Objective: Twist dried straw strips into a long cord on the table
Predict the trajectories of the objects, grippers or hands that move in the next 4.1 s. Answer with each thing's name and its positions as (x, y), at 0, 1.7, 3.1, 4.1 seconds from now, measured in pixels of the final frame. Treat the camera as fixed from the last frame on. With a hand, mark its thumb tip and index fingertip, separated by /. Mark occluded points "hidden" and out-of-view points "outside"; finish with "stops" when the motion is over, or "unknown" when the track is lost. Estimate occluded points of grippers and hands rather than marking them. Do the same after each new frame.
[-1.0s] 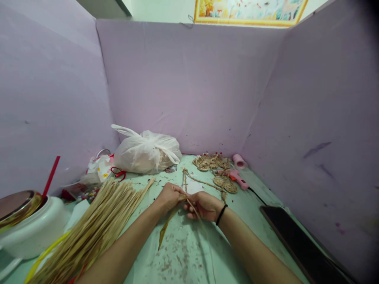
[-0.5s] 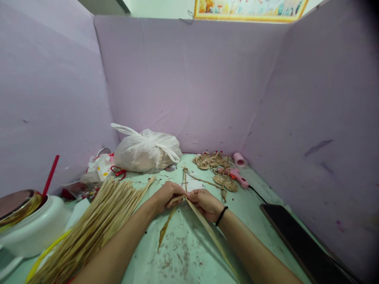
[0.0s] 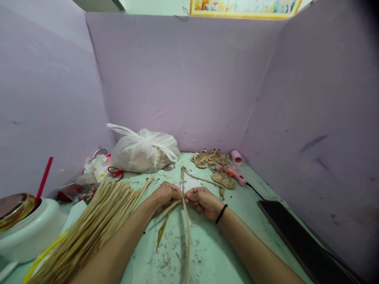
left hand: (182, 197)/(181, 198) (186, 208)/(182, 212) (182, 202)/(180, 204) (182, 205)/(183, 206)
right hand: (187, 198)/(188, 200) (187, 201)/(189, 203) (185, 205)/(185, 210) (187, 205)/(186, 206)

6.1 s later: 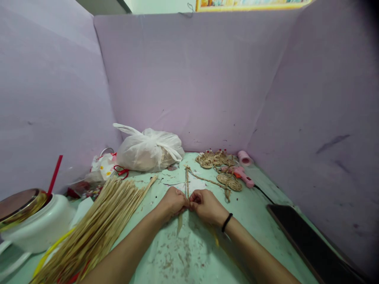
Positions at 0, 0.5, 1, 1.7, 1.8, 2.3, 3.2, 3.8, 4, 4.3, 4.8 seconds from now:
dried straw strip: hidden hidden hidden hidden hidden hidden hidden (142, 211) (130, 196) (144, 223) (147, 224)
dried straw strip: (144, 192) (144, 192) (144, 192) (144, 194) (143, 194) (158, 200) (143, 201) (149, 194) stops
left hand: (188, 206)/(186, 208) (187, 206)/(185, 206) (187, 205)/(186, 206) (150, 182)/(149, 183) (148, 181)/(149, 182) (165, 183)/(164, 189) (145, 193)/(144, 193) (145, 188)/(143, 189) (141, 180)/(139, 183) (153, 215)/(150, 216) (166, 203)/(168, 203)
right hand: (193, 206)/(190, 206) (191, 214)/(189, 218) (190, 204)/(192, 207) (187, 206)/(189, 209) (187, 206)/(189, 209) (189, 205)/(189, 207) (189, 206)/(189, 208) (189, 206)/(188, 207) (189, 206)/(188, 206) (190, 205)/(189, 207) (192, 207)/(192, 208)

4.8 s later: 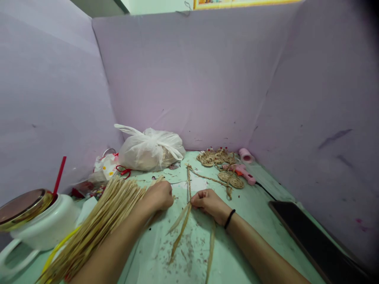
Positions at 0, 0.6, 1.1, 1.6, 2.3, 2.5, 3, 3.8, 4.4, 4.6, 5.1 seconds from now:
dried straw strip: (150, 222) (169, 226) (175, 230) (190, 237) (195, 231) (209, 229) (210, 230) (211, 228) (206, 229) (205, 229) (162, 244)
left hand: (168, 201)/(170, 201) (185, 206)/(186, 207) (189, 204)/(187, 207) (190, 205)/(190, 208) (197, 205)/(190, 205) (193, 204)/(193, 206) (193, 203)/(192, 205) (190, 204)/(188, 203) (187, 203)/(185, 201) (189, 202)/(186, 202) (187, 207)/(187, 207)
right hand: (193, 204)/(193, 206) (193, 203)/(193, 205) (193, 203)/(193, 204) (194, 203)/(194, 204) (196, 202)/(196, 202) (193, 201)/(195, 205) (193, 201)/(194, 204) (194, 204)/(194, 205) (191, 212)/(188, 215) (196, 191)/(195, 197) (192, 202)/(194, 209)

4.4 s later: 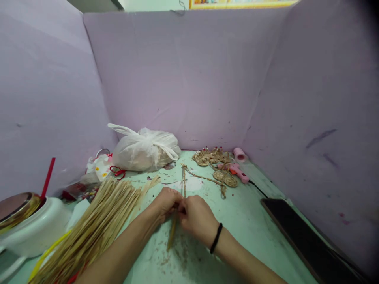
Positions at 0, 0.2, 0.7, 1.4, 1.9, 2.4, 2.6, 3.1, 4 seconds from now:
dried straw strip: (200, 228) (198, 229) (155, 245) hidden hidden hidden hidden hidden hidden
left hand: (181, 203)/(179, 202) (183, 202)/(180, 202) (181, 207)/(181, 207) (186, 208)/(186, 213) (184, 206)/(184, 208) (183, 208)/(178, 204) (183, 205)/(177, 203) (182, 204)/(178, 204) (187, 214)/(185, 217)
right hand: (185, 211)/(182, 215) (190, 191)/(190, 197) (187, 202)/(188, 209) (186, 205)/(188, 207) (184, 205)/(185, 207) (189, 207)/(189, 213) (186, 213)/(183, 217) (186, 197)/(184, 201) (183, 207)/(187, 208)

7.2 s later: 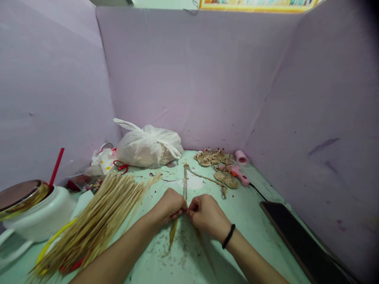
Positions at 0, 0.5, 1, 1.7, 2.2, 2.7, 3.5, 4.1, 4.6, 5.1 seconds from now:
left hand: (185, 209)/(183, 210) (184, 205)/(180, 206) (180, 211)/(179, 215) (187, 205)/(188, 209) (187, 213)/(184, 214) (185, 213)/(182, 211) (184, 212)/(182, 212) (179, 216)/(179, 221) (185, 206)/(183, 213) (184, 214)/(181, 214)
right hand: (192, 212)/(189, 217) (190, 198)/(190, 202) (186, 209)/(187, 210) (186, 208)/(190, 212) (193, 211)/(189, 213) (188, 216)/(188, 223) (188, 206)/(185, 208) (186, 212)/(190, 213) (189, 212)/(190, 212) (189, 214)/(188, 215)

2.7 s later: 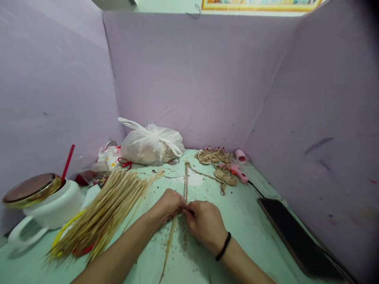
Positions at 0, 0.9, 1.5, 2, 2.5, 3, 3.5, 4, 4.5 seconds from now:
left hand: (186, 206)/(183, 205) (185, 205)/(182, 205) (180, 209)/(180, 213) (186, 200)/(184, 206) (184, 208)/(182, 207) (187, 206)/(182, 205) (184, 205)/(183, 205) (180, 207)/(180, 210) (188, 218)/(187, 217)
right hand: (188, 209)/(188, 215) (189, 200)/(186, 202) (187, 205)/(190, 207) (189, 206)/(190, 205) (189, 208)/(188, 208) (191, 211)/(188, 216) (187, 205)/(187, 208) (186, 207)/(186, 211) (188, 208)/(188, 207)

